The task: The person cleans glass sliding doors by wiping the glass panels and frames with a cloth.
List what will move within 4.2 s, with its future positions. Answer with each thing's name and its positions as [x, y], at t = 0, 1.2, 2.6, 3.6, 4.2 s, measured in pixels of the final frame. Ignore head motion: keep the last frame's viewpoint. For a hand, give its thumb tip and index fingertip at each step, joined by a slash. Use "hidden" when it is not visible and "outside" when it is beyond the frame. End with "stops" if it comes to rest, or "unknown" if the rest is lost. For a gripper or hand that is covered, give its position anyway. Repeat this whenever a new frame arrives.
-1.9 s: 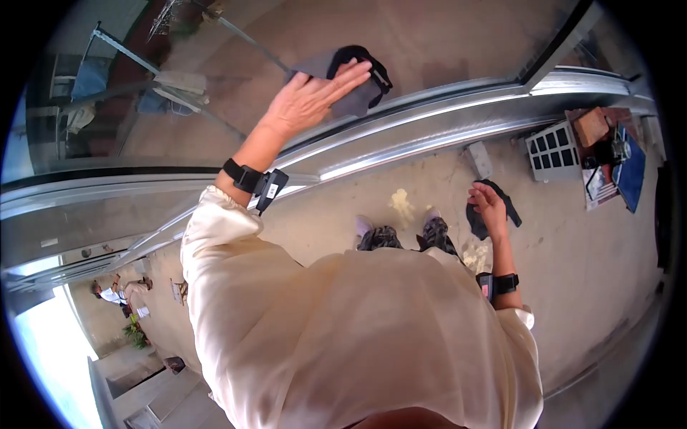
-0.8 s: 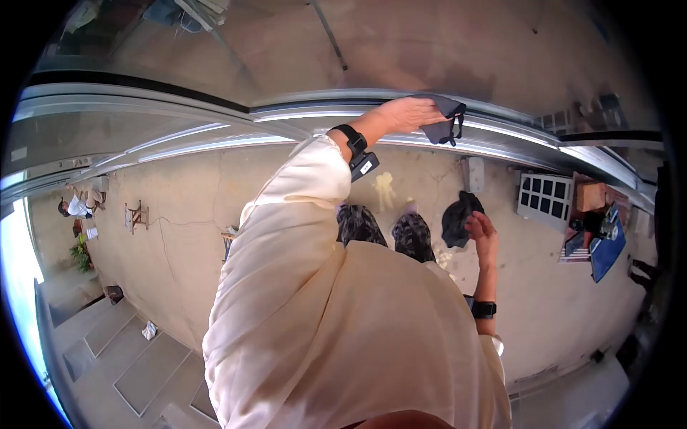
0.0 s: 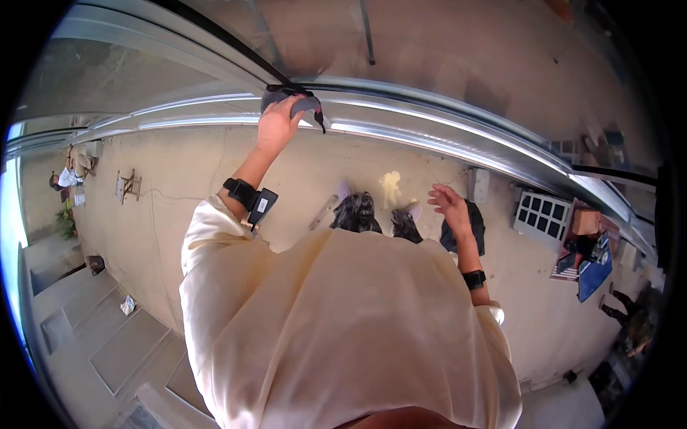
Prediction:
gray cloth with pink lining and black straps: [294, 103] hidden [311, 84] [459, 2] [384, 97]

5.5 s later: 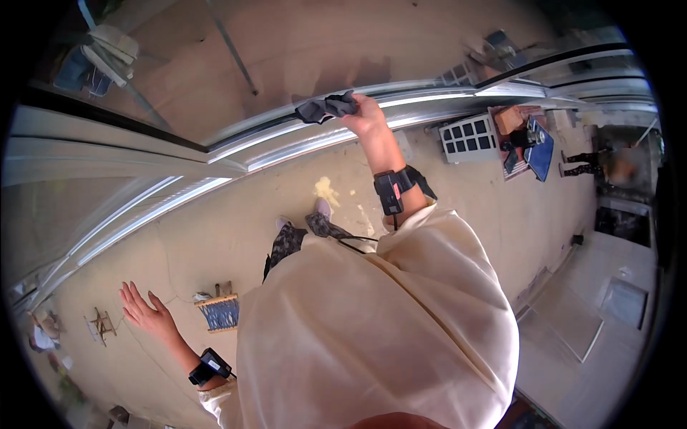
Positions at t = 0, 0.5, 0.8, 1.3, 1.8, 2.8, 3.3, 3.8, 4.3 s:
gray cloth with pink lining and black straps: [327, 107] [469, 90] [435, 95] [257, 144] [207, 202] [155, 242] [136, 245] [163, 249] [148, 252]
right hand: [350, 93]/[344, 90] [479, 79]/[476, 80] [432, 84]/[436, 80] [261, 130]/[265, 128] [204, 191]/[204, 182] [174, 226]/[177, 225] [133, 266]/[135, 252] [169, 252]/[165, 241] [142, 249]/[150, 233]

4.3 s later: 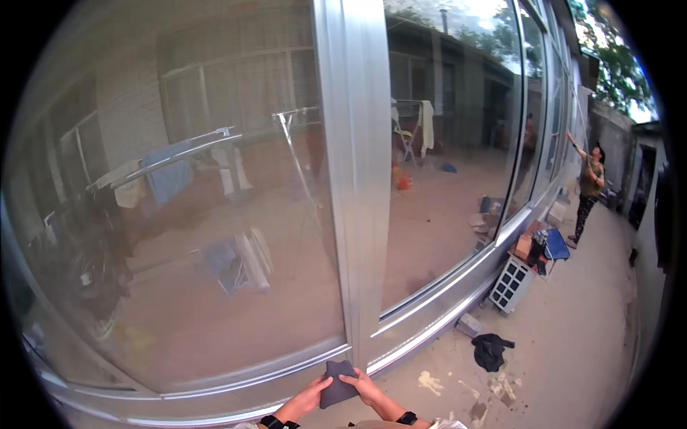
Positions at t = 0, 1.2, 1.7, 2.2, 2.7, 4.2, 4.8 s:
gray cloth with pink lining and black straps: [339, 383] [195, 423] [133, 386] [53, 330] hidden hidden hidden
left hand: [330, 378]/[335, 376] [106, 381]/[99, 370] [106, 402]/[98, 393] [86, 415]/[79, 406] [62, 378]/[56, 369] unknown
right hand: [339, 377]/[339, 372] [194, 408]/[191, 413] [133, 384]/[134, 380] [60, 335]/[47, 324] unknown

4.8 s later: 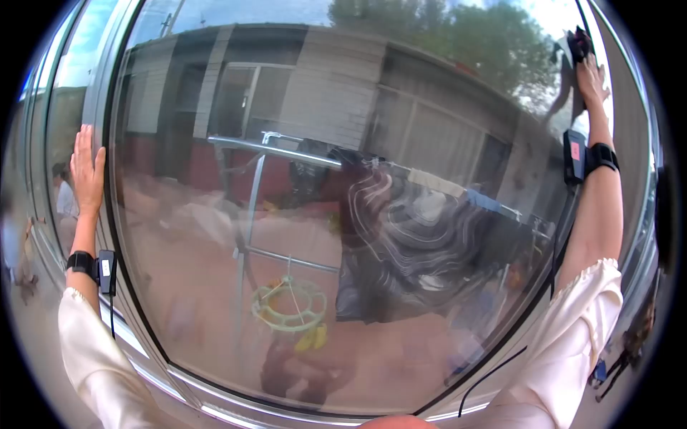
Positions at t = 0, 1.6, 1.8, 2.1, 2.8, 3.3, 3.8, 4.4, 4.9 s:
gray cloth with pink lining and black straps: [581, 47] hidden hidden [587, 37] outside outside [146, 147] [177, 191] outside

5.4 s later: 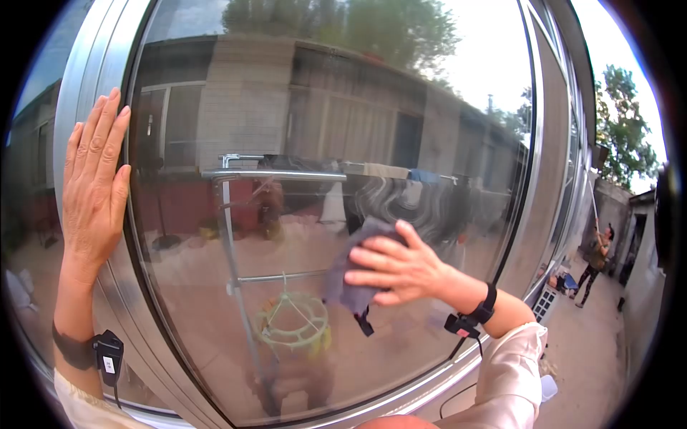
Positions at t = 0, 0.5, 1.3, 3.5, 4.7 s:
gray cloth with pink lining and black straps: [365, 266] hidden hidden [539, 119] hidden
left hand: [112, 166]/[126, 107] [64, 192]/[70, 169] [126, 163]/[128, 112] [123, 160]/[106, 117] [100, 170]/[83, 128]
right hand: [374, 284]/[350, 258] [467, 70]/[476, 44] [501, 84]/[502, 64] [540, 117]/[542, 114] [532, 147]/[541, 137]

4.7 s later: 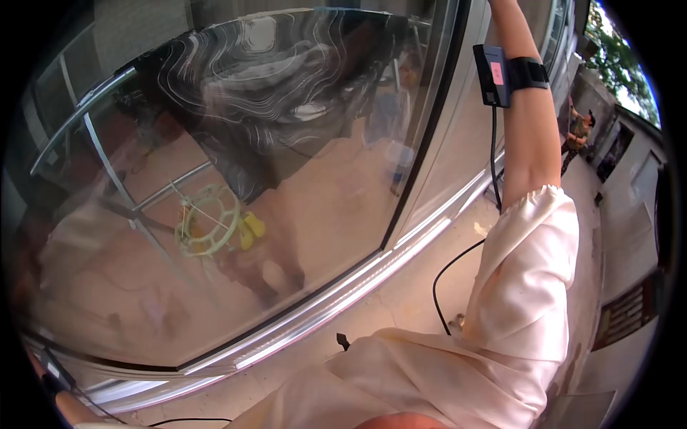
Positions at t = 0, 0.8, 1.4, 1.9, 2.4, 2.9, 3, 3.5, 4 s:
gray cloth with pink lining and black straps: hidden [381, 259] [314, 319] [206, 386] [191, 387] hidden hidden hidden hidden

